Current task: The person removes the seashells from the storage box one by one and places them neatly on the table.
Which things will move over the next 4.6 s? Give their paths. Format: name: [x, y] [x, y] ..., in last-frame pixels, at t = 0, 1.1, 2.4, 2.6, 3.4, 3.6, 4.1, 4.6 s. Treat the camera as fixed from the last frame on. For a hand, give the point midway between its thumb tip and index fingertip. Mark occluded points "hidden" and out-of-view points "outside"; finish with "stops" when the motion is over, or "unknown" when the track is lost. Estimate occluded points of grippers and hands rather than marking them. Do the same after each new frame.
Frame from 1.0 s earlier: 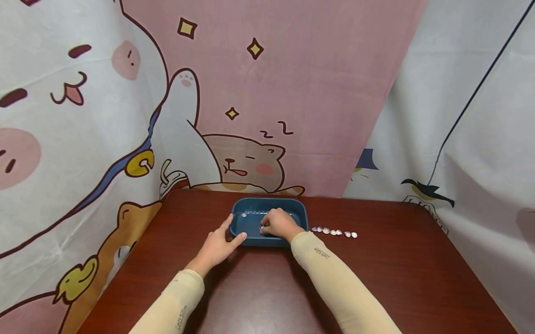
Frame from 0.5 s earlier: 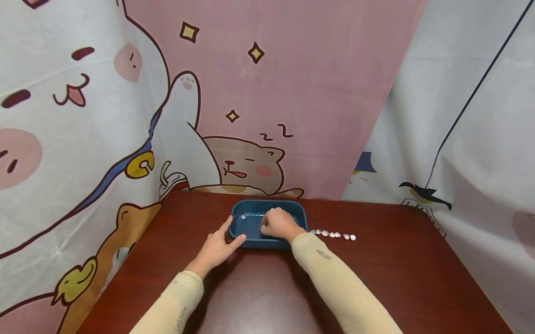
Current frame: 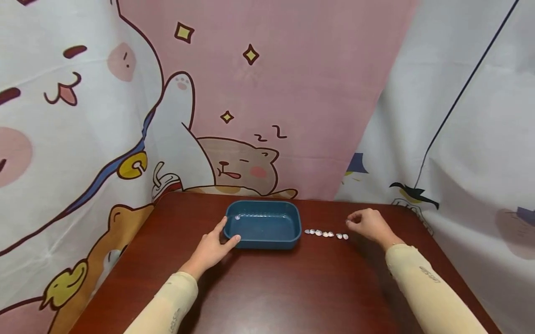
small white seashell: [237, 217] [237, 217] [237, 217] [239, 220] [250, 234] [250, 234] hidden hidden
right hand: [352, 224] [356, 239] [246, 221] [242, 222] [253, 235] [254, 236] [264, 228] [382, 237]

